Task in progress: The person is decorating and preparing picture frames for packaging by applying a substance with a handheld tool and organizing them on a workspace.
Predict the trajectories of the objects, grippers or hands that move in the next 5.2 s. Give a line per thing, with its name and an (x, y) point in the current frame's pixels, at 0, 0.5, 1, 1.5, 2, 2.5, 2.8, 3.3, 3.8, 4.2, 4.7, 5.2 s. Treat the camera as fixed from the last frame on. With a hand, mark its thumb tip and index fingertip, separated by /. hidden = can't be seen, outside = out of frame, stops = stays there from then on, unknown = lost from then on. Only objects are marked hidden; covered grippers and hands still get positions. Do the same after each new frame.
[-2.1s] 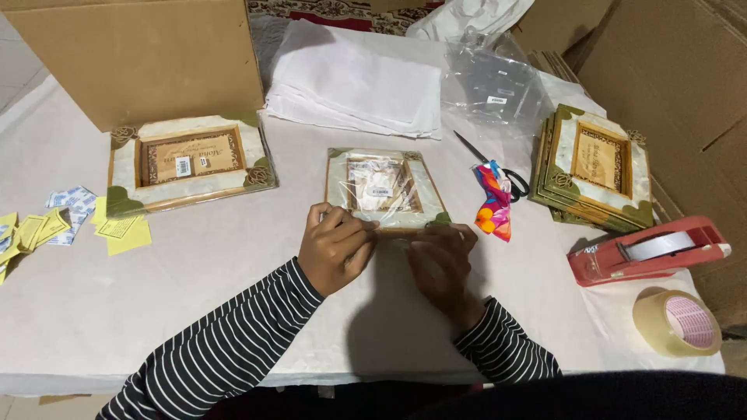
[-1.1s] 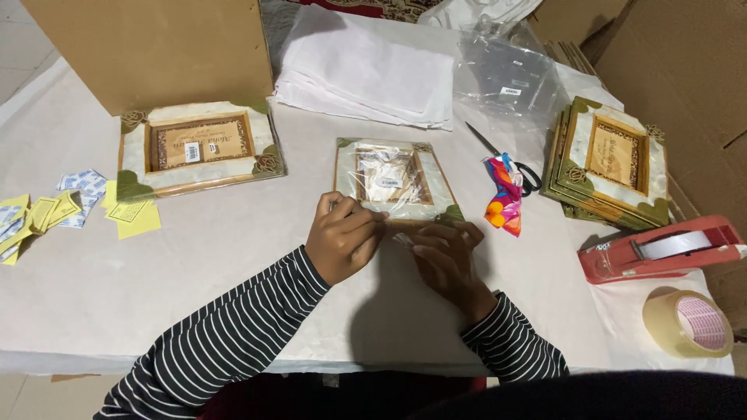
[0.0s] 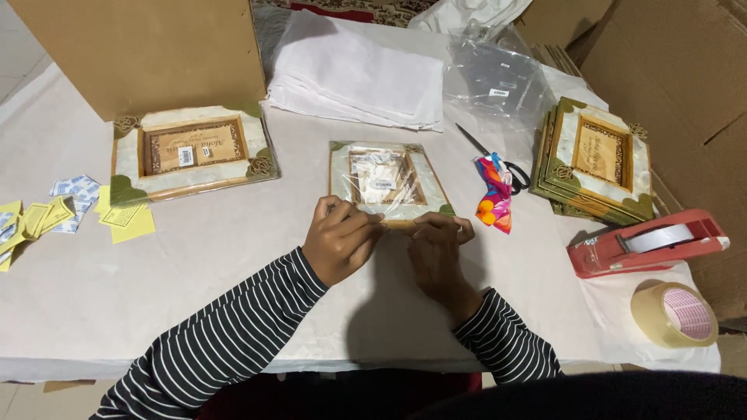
left hand: (384, 224)/(381, 230) (386, 228)/(388, 227) (391, 233)/(392, 234) (395, 236)/(396, 235) (396, 238)/(397, 237) (397, 234)/(398, 237) (397, 236)/(396, 237) (399, 233)/(396, 234) (394, 228)/(389, 231) (389, 222)/(381, 226) (387, 227)/(384, 228) (389, 228)/(385, 229)
right hand: (413, 236)/(417, 240) (420, 236)/(427, 243) (419, 230)/(425, 235) (413, 229)/(421, 237) (400, 231)/(421, 235) (399, 232)/(423, 227) (398, 230)/(426, 228) (408, 222)/(424, 234) (417, 221)/(436, 230) (405, 228)/(411, 223) (403, 230)/(405, 224) (402, 228)/(402, 225)

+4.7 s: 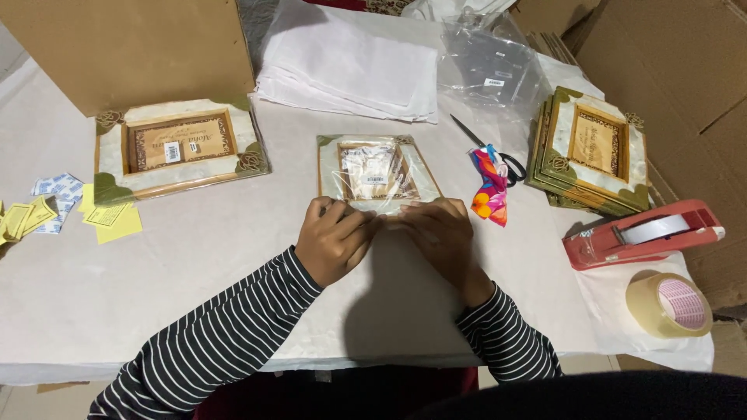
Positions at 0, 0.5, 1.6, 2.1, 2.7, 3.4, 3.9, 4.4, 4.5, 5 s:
left hand: (380, 224)/(377, 225) (382, 225)/(378, 226) (375, 225)/(376, 232) (373, 221)/(376, 230) (375, 223)/(378, 230) (370, 216)/(376, 218) stops
right hand: (398, 226)/(399, 220) (396, 224)/(396, 221) (389, 235)/(402, 223) (401, 226)/(407, 219) (406, 225)/(406, 225) (412, 222)/(413, 218) (412, 220)/(415, 225) (412, 217)/(416, 222) (411, 217)/(416, 218) (405, 222)/(402, 225)

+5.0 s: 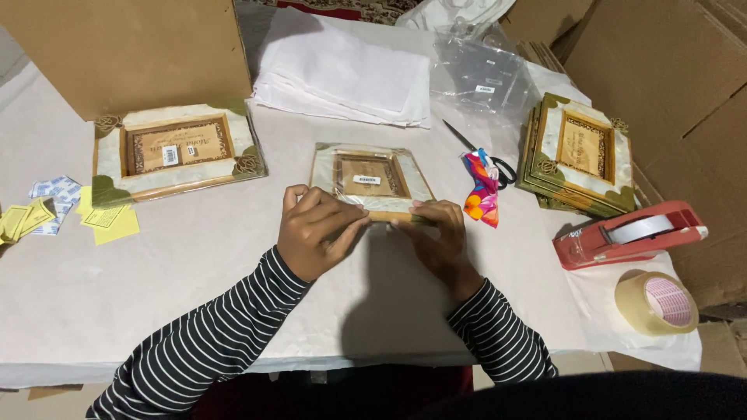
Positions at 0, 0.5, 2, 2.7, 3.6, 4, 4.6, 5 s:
plastic-wrapped picture frame: (369, 181) (369, 182) (383, 100) stops
left hand: (367, 215)/(365, 217) (364, 216)/(362, 221) (374, 48)/(383, 52) (382, 39)/(378, 42) (371, 40)/(390, 21) (373, 38)/(390, 47) (373, 33)/(381, 37) (386, 45)/(379, 30)
right hand: (400, 222)/(397, 225) (404, 220)/(395, 220) (425, 52)/(411, 46) (404, 49)/(404, 34) (401, 35)/(398, 34) (396, 46)/(396, 45) (391, 54)/(390, 54) (392, 61)/(389, 61)

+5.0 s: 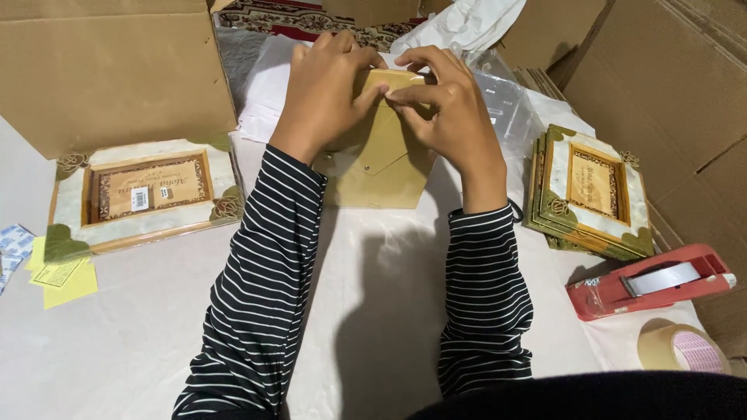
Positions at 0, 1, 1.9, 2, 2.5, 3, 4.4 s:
plastic-wrapped picture frame: (377, 140) (397, 166) (151, 181) (127, 178) (127, 181) stops
clear plastic bag with barcode: (508, 111) (508, 111) (508, 111) (508, 111) (508, 111) (508, 111) (630, 94)
left hand: (384, 81)/(376, 64) (390, 158)/(400, 145) (17, 195)/(55, 176) (15, 185)/(25, 175) unknown
right hand: (391, 100)/(388, 100) (412, 154)/(415, 114) (554, 109)/(570, 80) (567, 113)/(581, 87) (581, 177)/(605, 173) (592, 172)/(645, 184) (627, 82)/(669, 58)

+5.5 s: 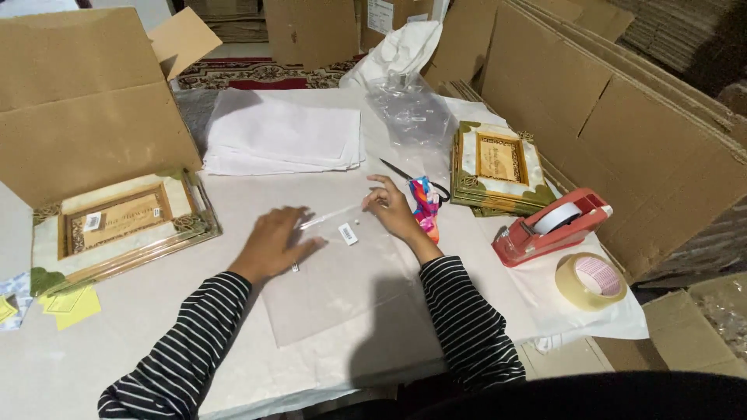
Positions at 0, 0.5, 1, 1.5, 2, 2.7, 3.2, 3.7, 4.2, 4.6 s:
picture frame with green corners: (500, 160) (500, 160) (500, 160) (500, 160) (500, 160) (500, 160) (500, 160) (498, 160) (500, 154) (502, 116)
colorful cloth: (424, 207) (424, 207) (424, 207) (424, 207) (424, 207) (415, 210) (478, 205) (470, 215) (468, 204) (464, 196)
clear plastic bag with barcode: (335, 268) (319, 276) (308, 257) (318, 277) (319, 268) (312, 226) (308, 219) stops
left hand: (319, 243)/(309, 213) (294, 235)/(295, 229) (270, 217)/(270, 215) (286, 237)/(282, 216) (352, 340)/(361, 286) (319, 272)/(336, 256) (335, 278)/(336, 254) (333, 278)/(335, 253) (328, 268)/(328, 245) (311, 244)/(308, 219)
right hand: (368, 205)/(366, 177) (360, 222)/(352, 203) (363, 225)/(353, 202) (478, 175)/(510, 171) (486, 178)/(499, 179) (409, 203)/(419, 182) (492, 172)/(514, 174) (481, 177)/(500, 181) (497, 169)/(516, 166) (506, 161)/(528, 168)

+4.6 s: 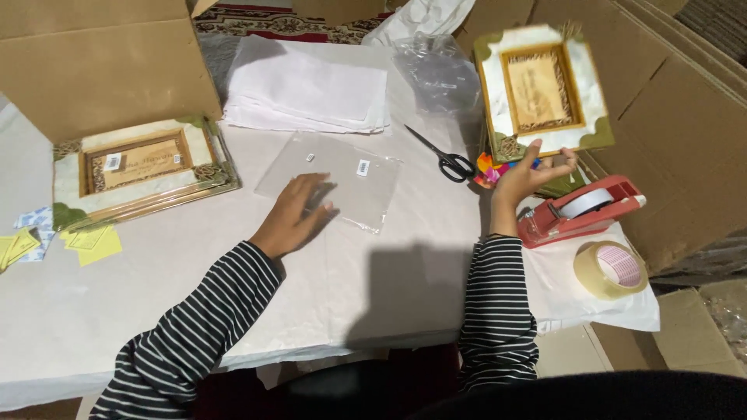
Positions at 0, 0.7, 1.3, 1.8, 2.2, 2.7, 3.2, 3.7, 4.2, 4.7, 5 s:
picture frame with green corners: (542, 90) (342, 161) (348, 184) (351, 190) (352, 191) (352, 190) (350, 187) (349, 182) (353, 184) (350, 186) (346, 185)
colorful cloth: (490, 171) (421, 201) (440, 180) (372, 185) (355, 173) (366, 157) (350, 164) (305, 213) (308, 204) (292, 172) (296, 196)
left hand: (333, 206)/(330, 180) (259, 148)/(286, 143) (316, 183)/(310, 183) (312, 185)/(301, 184) (312, 184)/(300, 185) (314, 183)/(308, 187) (307, 179)/(308, 187) (275, 176)/(292, 194) (282, 179)/(296, 202) (273, 176)/(293, 200) (292, 173)/(296, 197)
right hand: (541, 139)/(564, 148) (405, 161)/(435, 144) (461, 145)/(457, 150) (370, 201)/(361, 203) (356, 195)/(358, 165) (378, 177)/(366, 146) (356, 177)/(346, 167) (306, 230)/(308, 229) (312, 222)/(308, 218) (303, 202)/(287, 183) (302, 220)/(290, 211)

